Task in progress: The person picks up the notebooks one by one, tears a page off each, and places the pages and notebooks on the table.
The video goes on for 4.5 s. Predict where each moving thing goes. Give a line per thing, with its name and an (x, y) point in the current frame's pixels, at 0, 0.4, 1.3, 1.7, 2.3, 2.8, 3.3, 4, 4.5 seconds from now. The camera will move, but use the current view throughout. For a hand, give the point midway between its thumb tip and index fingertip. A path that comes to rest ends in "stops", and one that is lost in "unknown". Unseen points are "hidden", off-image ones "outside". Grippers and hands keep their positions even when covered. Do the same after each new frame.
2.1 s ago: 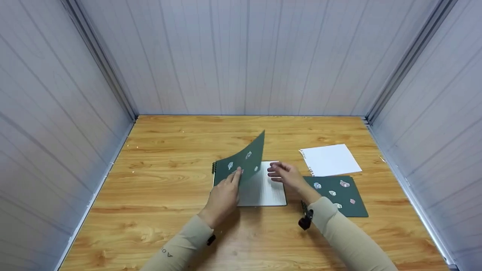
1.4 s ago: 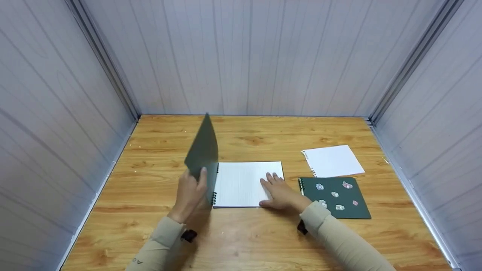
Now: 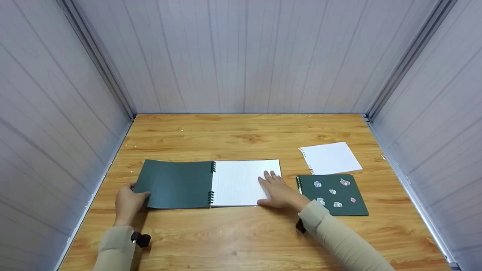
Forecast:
left hand: (139, 187) (144, 188) (200, 172) stops
right hand: (256, 188) (256, 188) (262, 174) (264, 174) (262, 174) (263, 170) (266, 173) (269, 176) (269, 185)

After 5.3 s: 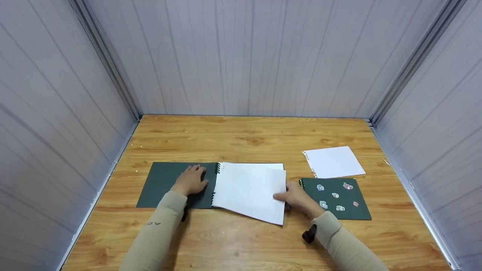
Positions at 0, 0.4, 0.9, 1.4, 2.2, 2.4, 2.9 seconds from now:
large white notebook page: (252, 191) (254, 193) (255, 194) (256, 195) (269, 194) (270, 192) (268, 155)
right hand: (274, 192) (277, 194) (279, 197) (280, 200) (290, 189) (292, 185) (295, 150)

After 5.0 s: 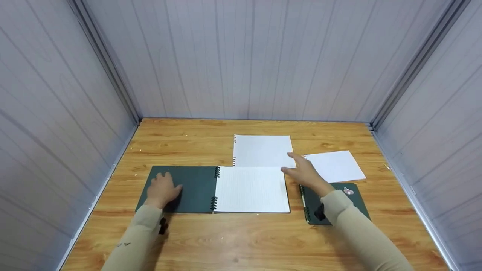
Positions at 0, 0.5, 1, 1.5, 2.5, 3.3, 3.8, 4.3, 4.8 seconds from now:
large green spiral notebook with stickers: (216, 189) (216, 189) (216, 189) (216, 189) (216, 188) (222, 184) (235, 185) (251, 187) (252, 187)

